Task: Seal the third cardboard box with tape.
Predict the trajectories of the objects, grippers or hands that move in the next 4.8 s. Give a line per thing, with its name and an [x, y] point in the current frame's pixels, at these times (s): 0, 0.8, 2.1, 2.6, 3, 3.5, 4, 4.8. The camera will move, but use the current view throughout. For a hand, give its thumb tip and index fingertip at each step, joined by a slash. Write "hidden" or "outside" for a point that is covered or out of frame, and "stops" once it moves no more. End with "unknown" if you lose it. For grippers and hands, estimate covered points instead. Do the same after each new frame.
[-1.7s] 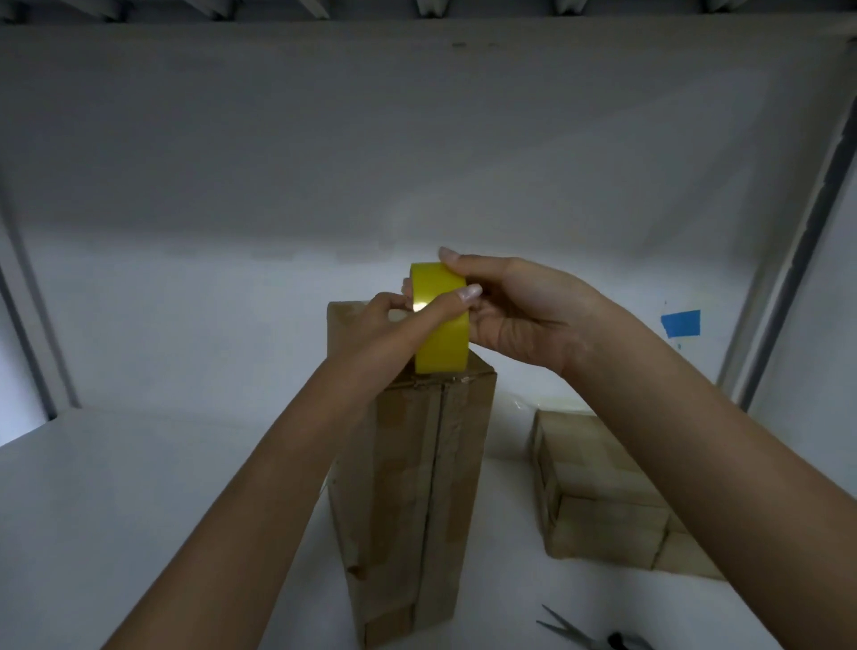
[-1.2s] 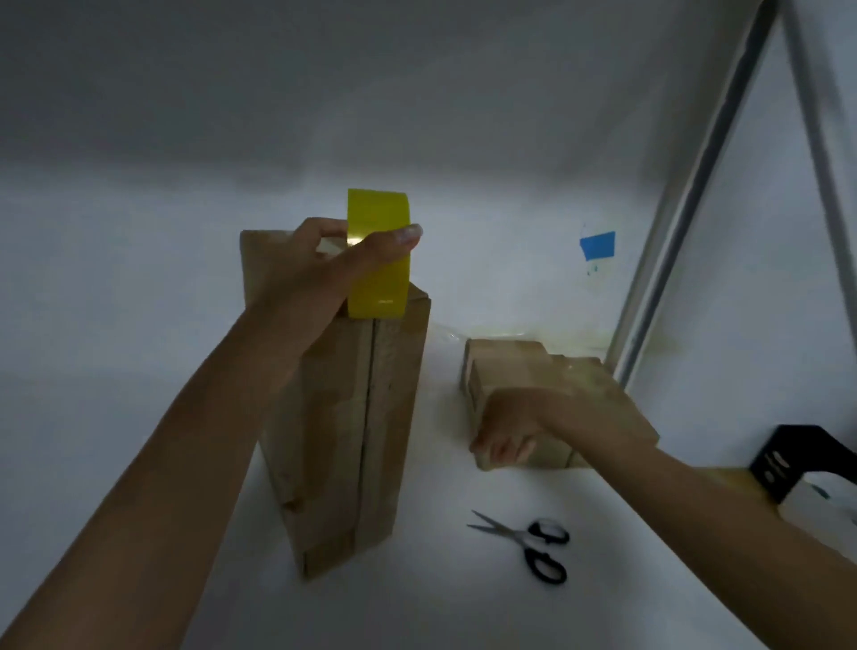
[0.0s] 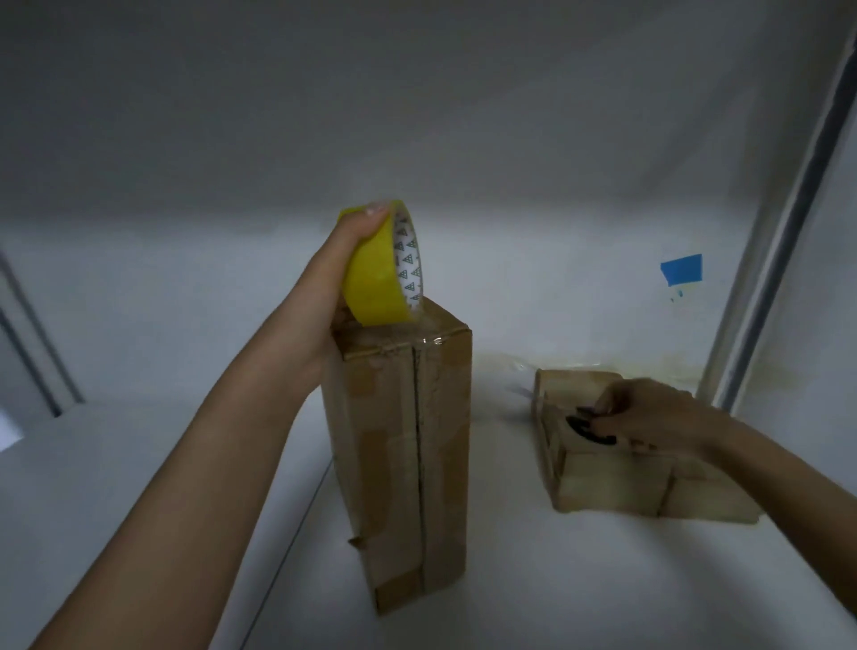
yellow tape roll: [382, 264] [368, 252] [387, 295] [364, 331] [345, 359] [323, 393] [257, 459] [186, 498]
black-handled scissors: [573, 421] [442, 308] [521, 431] [526, 516] [529, 580] stops
large flat cardboard box: [402, 449] [402, 449] [402, 449] [402, 449] [402, 449] [384, 441] [456, 436] [343, 519]
left hand: [397, 220]/[422, 230] [387, 185]/[401, 206] [409, 278]/[405, 279] unknown
right hand: [583, 425]/[604, 427] [474, 331]/[476, 308] [521, 431]/[560, 456] unknown

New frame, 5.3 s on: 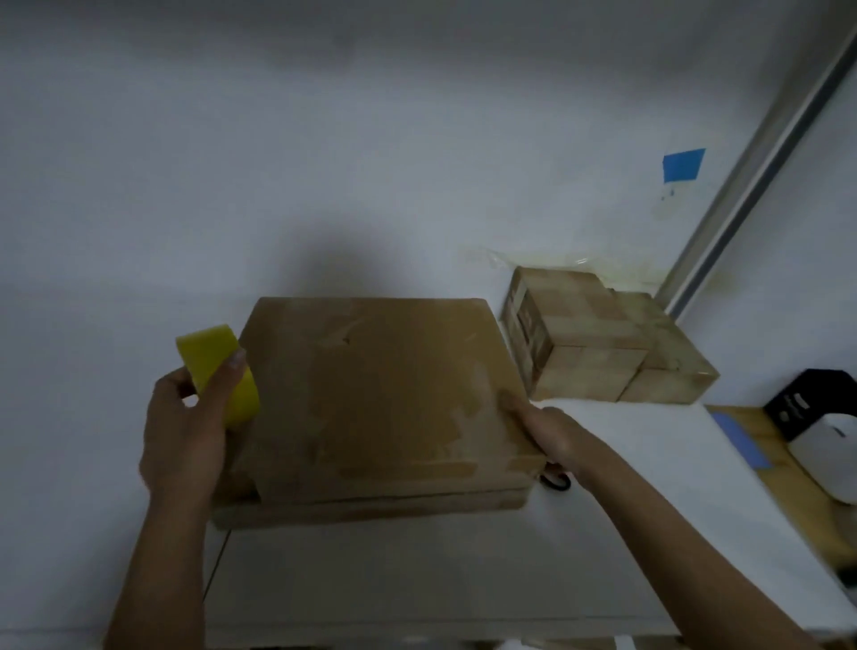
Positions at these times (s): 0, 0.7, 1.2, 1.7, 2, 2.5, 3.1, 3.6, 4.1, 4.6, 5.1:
yellow tape roll: [218, 375] [274, 387] [277, 361] [281, 333] [378, 334] [400, 379] [400, 383] [396, 378] [353, 340] [360, 345] [348, 302]
large flat cardboard box: [378, 406] [434, 420] [433, 418] [432, 414] [420, 408] stops
left hand: [232, 353]/[213, 360] [286, 376]/[251, 378] unknown
right hand: [501, 386]/[508, 434] [540, 404]/[562, 433] unknown

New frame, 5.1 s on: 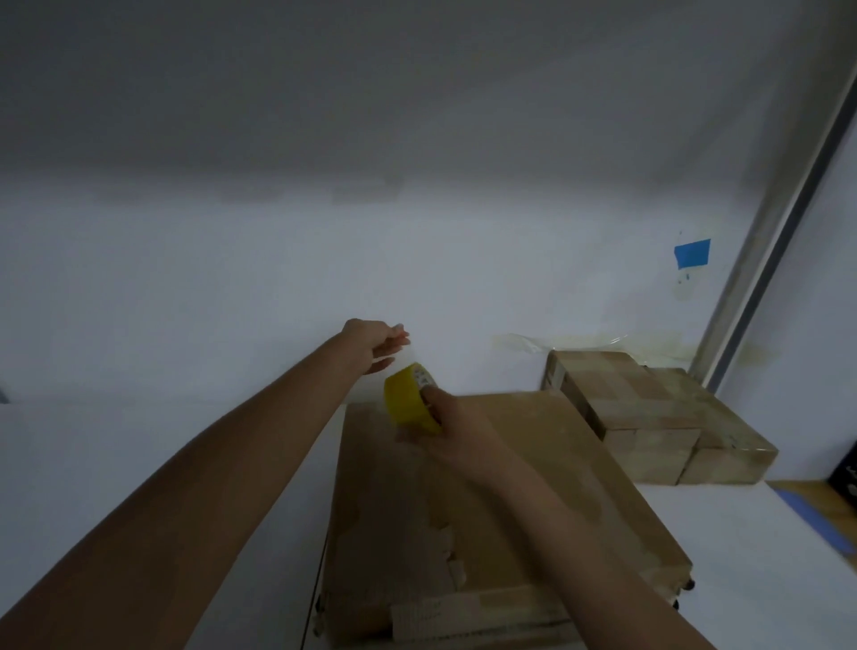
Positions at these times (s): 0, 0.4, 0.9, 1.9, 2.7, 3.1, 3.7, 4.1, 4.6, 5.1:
yellow tape roll: [414, 401] [418, 442] [403, 447] [401, 457] [399, 458] [396, 457] [403, 451] [403, 451] [425, 545] [418, 555]
left hand: [404, 331]/[407, 338] [404, 313]/[406, 322] [399, 336]/[399, 336] [411, 389]/[397, 390] [404, 400]/[398, 401] [405, 390]/[395, 407] [401, 416]/[406, 388] [401, 416]/[407, 393] [399, 402]/[408, 392] [404, 406]/[409, 389]
right hand: [391, 430]/[404, 400] [394, 393]/[411, 416] [369, 446]/[363, 470] [362, 431]/[361, 453] [356, 432]/[359, 454] [357, 432]/[360, 459] [368, 416]/[372, 450] [376, 474]/[389, 488] [387, 475]/[413, 512] [395, 529]/[389, 594]

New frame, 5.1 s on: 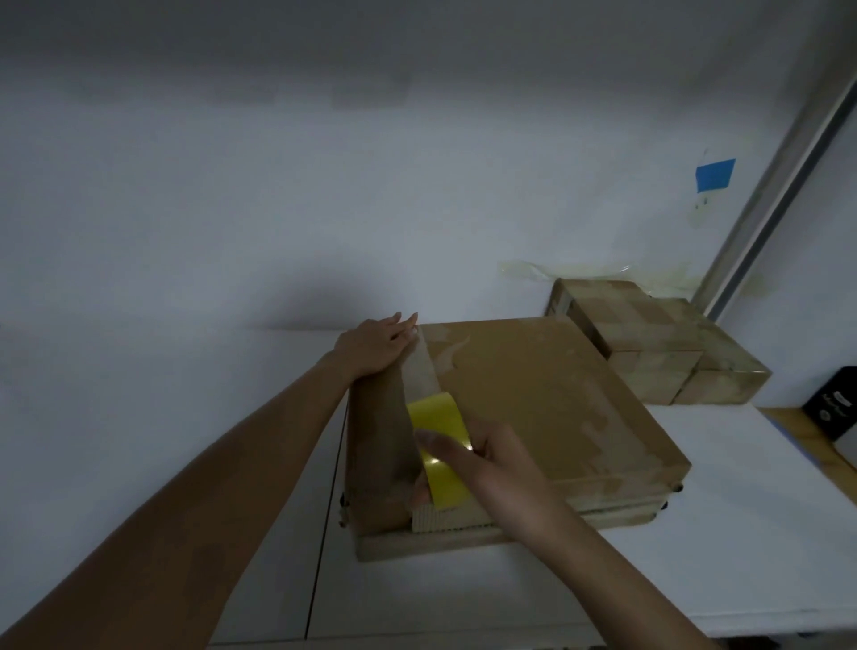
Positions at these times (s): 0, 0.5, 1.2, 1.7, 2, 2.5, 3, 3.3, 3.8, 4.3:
yellow tape roll: [442, 449] [465, 532] [472, 519] [494, 476] [491, 497] [472, 534] [475, 625] [489, 617] [488, 638] [474, 640]
left hand: [412, 328]/[416, 313] [412, 329]/[412, 310] [434, 373]/[444, 348] [479, 505]/[484, 477] [446, 501]/[450, 494] [442, 509]/[437, 502] [431, 498]/[458, 478] [437, 501]/[457, 478] [428, 517]/[423, 486] [412, 511]/[475, 489]
right hand: [419, 425]/[415, 482] [414, 473]/[416, 538] [427, 460]/[415, 510] [477, 415]/[441, 447] [470, 438]/[441, 471] [442, 469]/[416, 502] [436, 540]/[412, 595] [445, 530]/[426, 591] [443, 563]/[426, 624] [441, 578]/[423, 618]

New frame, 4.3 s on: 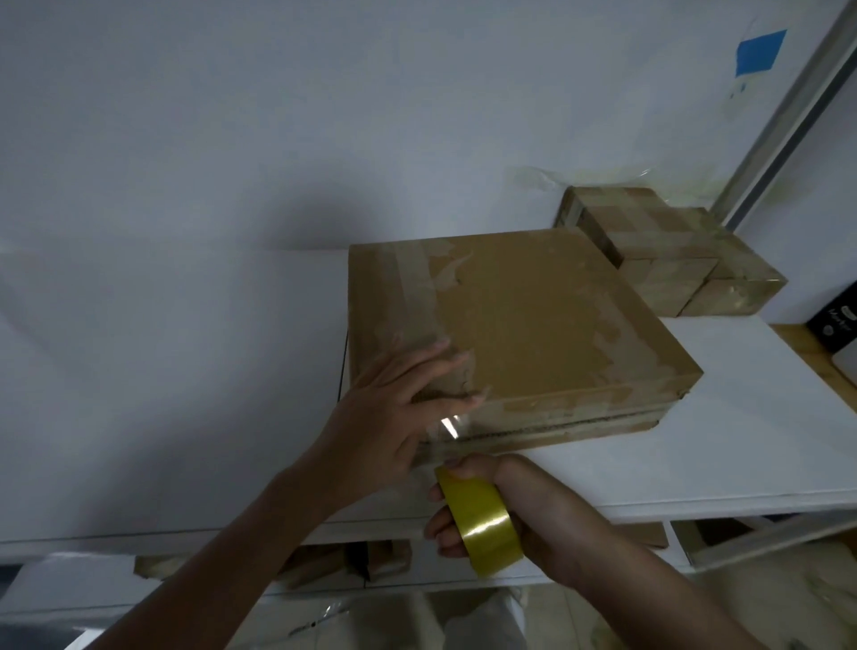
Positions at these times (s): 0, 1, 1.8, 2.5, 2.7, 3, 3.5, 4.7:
yellow tape roll: [478, 517] [480, 488] [456, 352] [462, 167] [447, 126] [444, 100] [432, 67] [484, 149]
large flat cardboard box: [508, 340] [506, 336] [514, 289] [518, 208] [511, 210] [500, 215] [499, 212] [497, 222]
left hand: [417, 412]/[479, 389] [381, 410]/[371, 396] [363, 334]/[316, 267] [447, 269]/[345, 113] [434, 213]/[373, 84] [459, 191]/[418, 114] [445, 158]/[412, 102] [415, 188]/[413, 90]
right hand: [447, 467]/[430, 500] [574, 414]/[674, 368] [607, 277]/[730, 227] [618, 151]/[698, 127] [594, 131]/[663, 118] [571, 116]/[630, 115] [415, 115]/[414, 122] [437, 55]/[448, 91]

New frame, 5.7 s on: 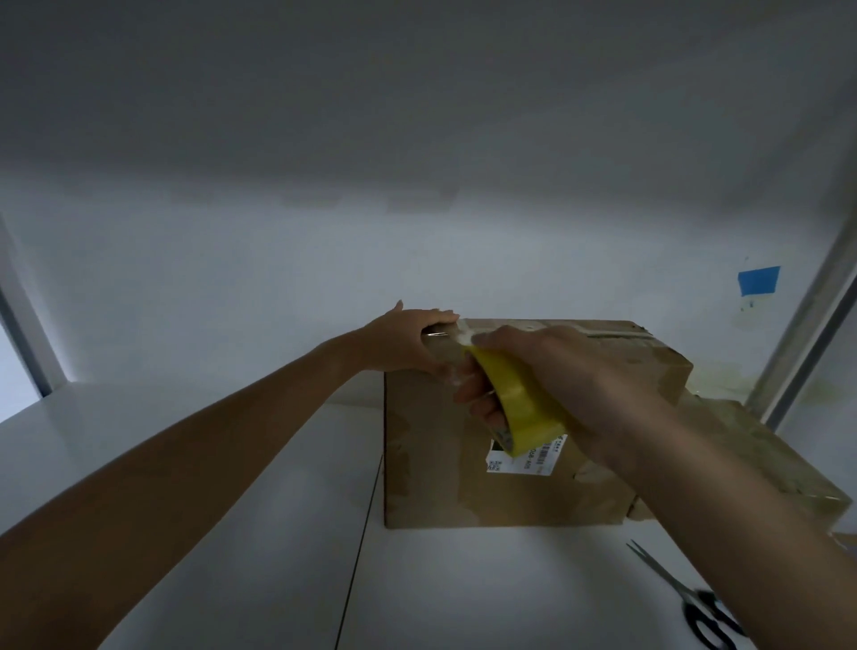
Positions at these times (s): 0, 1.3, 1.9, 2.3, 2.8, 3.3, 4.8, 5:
yellow tape roll: [516, 399] [469, 457] [466, 460] [475, 466] [470, 446] [455, 385] [449, 411] [450, 416]
large flat cardboard box: [525, 422] [524, 420] [524, 420] [525, 427] [521, 456] [508, 430] [525, 494] [525, 494]
left hand: [459, 373]/[458, 319] [471, 379]/[458, 319] [470, 382]/[461, 319] [465, 380]/[464, 319] [454, 359]/[454, 340] [423, 368]/[394, 361] [418, 435]/[402, 403] [421, 439]/[406, 404]
right hand: [474, 337]/[458, 377] [450, 412]/[434, 435] [442, 446]/[442, 496] [440, 426]/[454, 471] [435, 405]/[441, 443] [438, 419]/[452, 412] [438, 438]/[455, 434] [438, 432]/[457, 433]

